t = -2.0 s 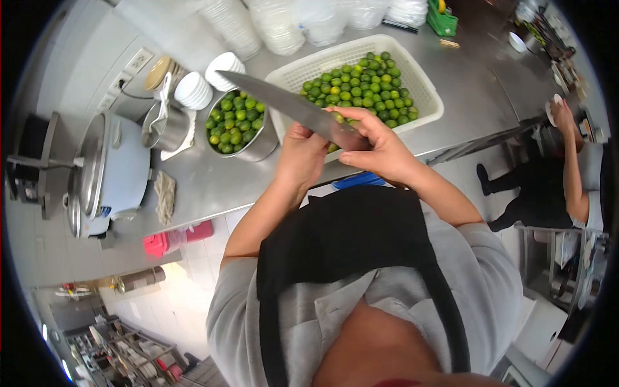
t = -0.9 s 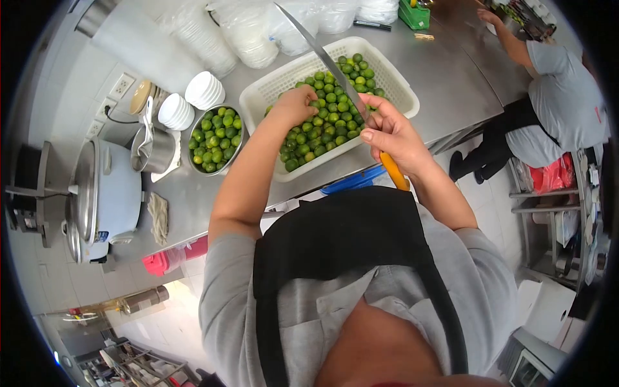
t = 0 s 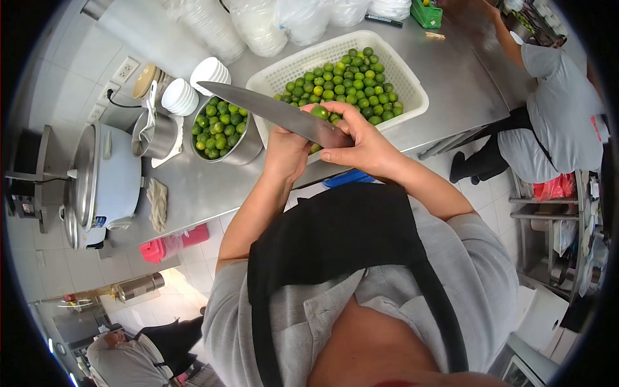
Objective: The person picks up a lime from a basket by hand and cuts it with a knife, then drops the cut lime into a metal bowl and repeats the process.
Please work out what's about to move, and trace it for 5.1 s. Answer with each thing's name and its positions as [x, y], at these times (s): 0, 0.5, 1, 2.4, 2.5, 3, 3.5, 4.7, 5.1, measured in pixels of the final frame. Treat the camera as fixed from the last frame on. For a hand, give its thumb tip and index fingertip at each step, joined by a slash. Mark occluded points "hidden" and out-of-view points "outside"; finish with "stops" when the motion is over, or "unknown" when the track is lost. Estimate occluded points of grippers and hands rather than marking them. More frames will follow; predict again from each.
large knife with orange handle: [302, 124] [301, 120] [298, 129] [357, 88] [352, 87] [351, 86] [340, 81] [283, 126] [286, 125]
small green lime: [320, 114] [316, 120] [224, 129] hidden hidden hidden hidden hidden hidden
small green lime: hidden hidden hidden [301, 108] [311, 109] [310, 107] [311, 98] [301, 115] [300, 118]
small green lime: hidden hidden hidden [326, 98] [353, 112] hidden hidden hidden hidden
left hand: [314, 119]/[313, 106] [317, 127]/[316, 114] [236, 130]/[225, 120] [297, 111]/[299, 96] [310, 116]/[312, 100] [307, 108]/[319, 90] [298, 98]/[312, 90] [298, 116]/[299, 109] [299, 123]/[296, 111]
right hand: [326, 156]/[323, 108] [330, 157]/[320, 112] [326, 165]/[315, 117] [366, 120]/[358, 98] [360, 117]/[352, 99] [357, 113]/[354, 92] [351, 115]/[343, 90] [311, 157]/[302, 108] [321, 155]/[303, 108]

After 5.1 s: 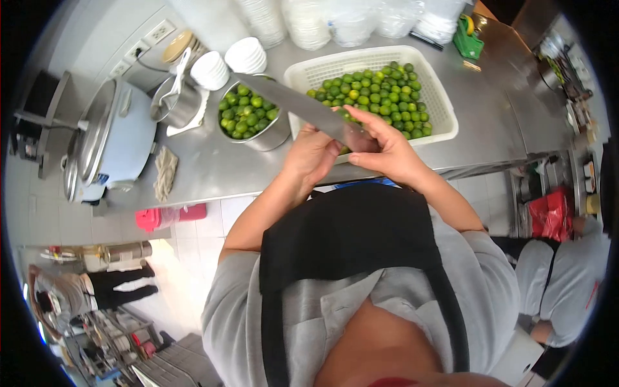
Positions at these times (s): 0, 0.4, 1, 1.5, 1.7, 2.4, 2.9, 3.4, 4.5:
large knife with orange handle: [327, 121] [325, 119] [371, 96] [394, 95] [392, 94] [328, 118] [335, 107] [346, 104] [394, 99]
small green lime: [341, 117] [335, 120] [248, 92] hidden hidden hidden hidden hidden hidden
small green lime: hidden hidden hidden [334, 92] [357, 91] [345, 112] [353, 118] [245, 123] hidden
left hand: [339, 122]/[338, 109] [336, 124]/[337, 114] [253, 92]/[246, 86] [326, 101]/[331, 92] [354, 100]/[356, 84] [339, 116]/[336, 102] [349, 125]/[350, 111] [257, 122]/[249, 111] [317, 92]/[317, 89]
right hand: [354, 158]/[348, 108] [353, 161]/[343, 114] [379, 135]/[379, 97] [401, 137]/[397, 107] [399, 134]/[397, 103] [352, 160]/[347, 109] [357, 153]/[353, 112] [365, 148]/[359, 102] [398, 132]/[393, 109]

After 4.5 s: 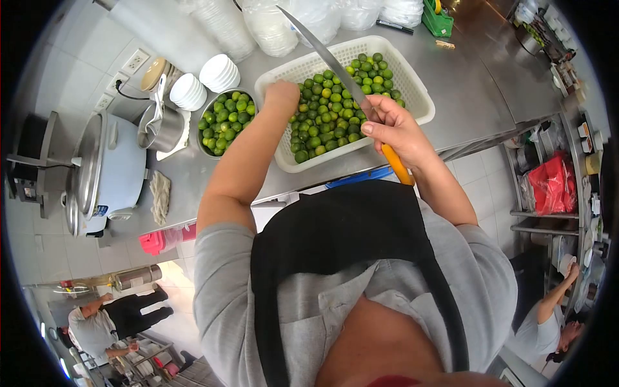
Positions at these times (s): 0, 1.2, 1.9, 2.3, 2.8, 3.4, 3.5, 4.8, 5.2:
large knife with orange handle: [356, 92] [301, 126] [323, 87] [313, 101] [285, 133] [283, 130] [286, 124] [355, 88] [365, 81]
small green lime: hidden [316, 112] [305, 115] [303, 113] [304, 119] [303, 126] [302, 128] hidden hidden
left hand: [290, 97]/[289, 94] [310, 115]/[314, 102] [287, 114]/[300, 101] [288, 112]/[300, 102] [303, 127]/[303, 109] [300, 137]/[296, 120] [299, 138]/[296, 123] [324, 97]/[330, 86] [309, 84]/[313, 71]
right hand: [364, 125]/[358, 103] [323, 158]/[322, 104] [337, 127]/[335, 85] [330, 137]/[326, 94] [313, 165]/[306, 109] [319, 162]/[304, 120] [319, 165]/[305, 124] [361, 121]/[358, 94] [371, 116]/[366, 89]

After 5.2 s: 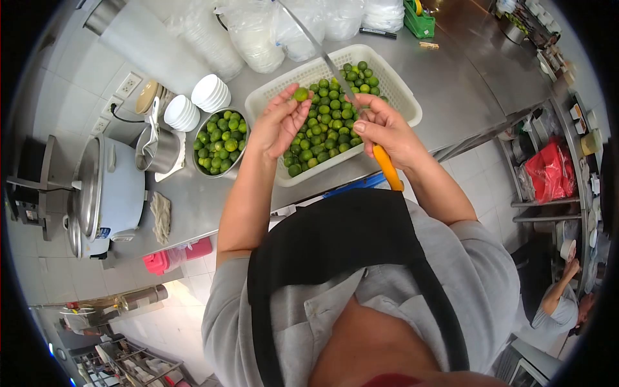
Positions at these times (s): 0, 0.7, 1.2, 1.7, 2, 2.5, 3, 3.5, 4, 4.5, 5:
large knife with orange handle: [348, 92] [285, 134] [284, 136] [282, 142] [292, 145] [290, 134] [330, 116] [351, 95] [339, 95] [290, 127] [293, 126]
small yellow-green lime: [301, 95] [300, 117] [300, 123] [301, 131] [302, 134] [257, 136] [205, 128] hidden hidden hidden hidden
small green lime: hidden hidden hidden hidden hidden hidden hidden hidden [313, 104] [307, 119] [303, 127]
left hand: [296, 99]/[299, 86] [291, 120]/[300, 108] [289, 129]/[297, 113] [294, 137]/[293, 123] [294, 141]/[292, 125] [276, 129]/[275, 115] [204, 123]/[200, 121] [304, 106]/[306, 95] [306, 106]/[315, 94] [306, 128]/[305, 112] [306, 134]/[304, 122]
right hand: [356, 125]/[350, 99] [311, 165]/[306, 110] [309, 167]/[306, 114] [308, 172]/[302, 123] [320, 175]/[306, 124] [319, 174]/[309, 124] [345, 150]/[338, 115] [357, 126]/[355, 99] [349, 129]/[343, 100] [315, 162]/[309, 112] [320, 165]/[308, 122]

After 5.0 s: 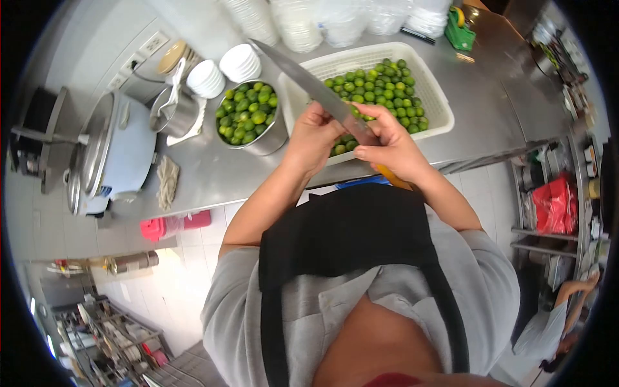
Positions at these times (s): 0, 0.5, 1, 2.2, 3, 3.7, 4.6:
large knife with orange handle: [337, 108] [348, 106] [395, 98] [336, 113] [335, 113] [365, 105] [390, 88]
small green lime: [346, 111] [260, 93] hidden hidden hidden hidden hidden
small green lime: hidden hidden hidden [354, 109] [345, 119] [269, 102] hidden
left hand: [347, 119]/[347, 107] [272, 91]/[258, 82] [314, 82]/[312, 72] [351, 118]/[351, 101] [338, 123]/[338, 113] [272, 109]/[270, 91] [343, 92]/[348, 78]
right hand: [357, 153]/[352, 107] [361, 150]/[354, 105] [394, 123]/[390, 96] [354, 152]/[358, 103] [356, 156]/[348, 112] [376, 142]/[371, 105] [395, 125]/[391, 95]

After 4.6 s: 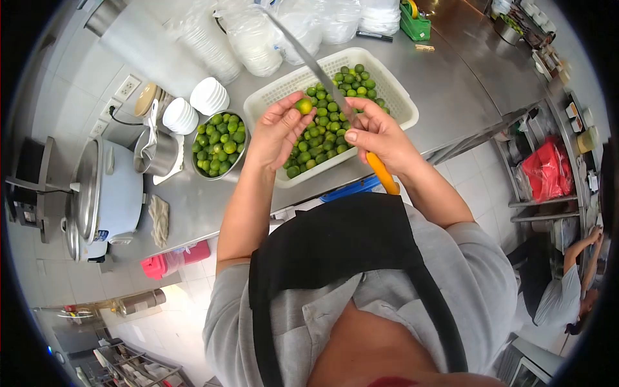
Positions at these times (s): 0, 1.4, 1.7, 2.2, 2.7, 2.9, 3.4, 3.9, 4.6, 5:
large knife with orange handle: [339, 97] [285, 145] [283, 146] [283, 138] [355, 97] [367, 98] [357, 93] [272, 143] [274, 139] [282, 132]
small yellow-green lime: [304, 106] [303, 130] [305, 132] [297, 134] [246, 143] [229, 147] stops
small yellow-green lime: hidden hidden hidden hidden hidden hidden [305, 99] [285, 127] [290, 125] [295, 124]
left hand: [296, 110]/[300, 96] [295, 140]/[291, 127] [293, 146]/[286, 130] [290, 142]/[288, 134] [248, 110]/[239, 101] [318, 111]/[324, 103] [303, 106]/[305, 92] [282, 133]/[279, 120] [282, 131]/[279, 122] [294, 136]/[291, 123]
right hand: [348, 131]/[342, 103] [314, 175]/[303, 121] [319, 178]/[302, 126] [311, 171]/[296, 130] [354, 116]/[348, 91] [366, 107]/[360, 91] [364, 123]/[356, 102] [301, 172]/[289, 118] [306, 170]/[292, 121] [317, 166]/[297, 125]

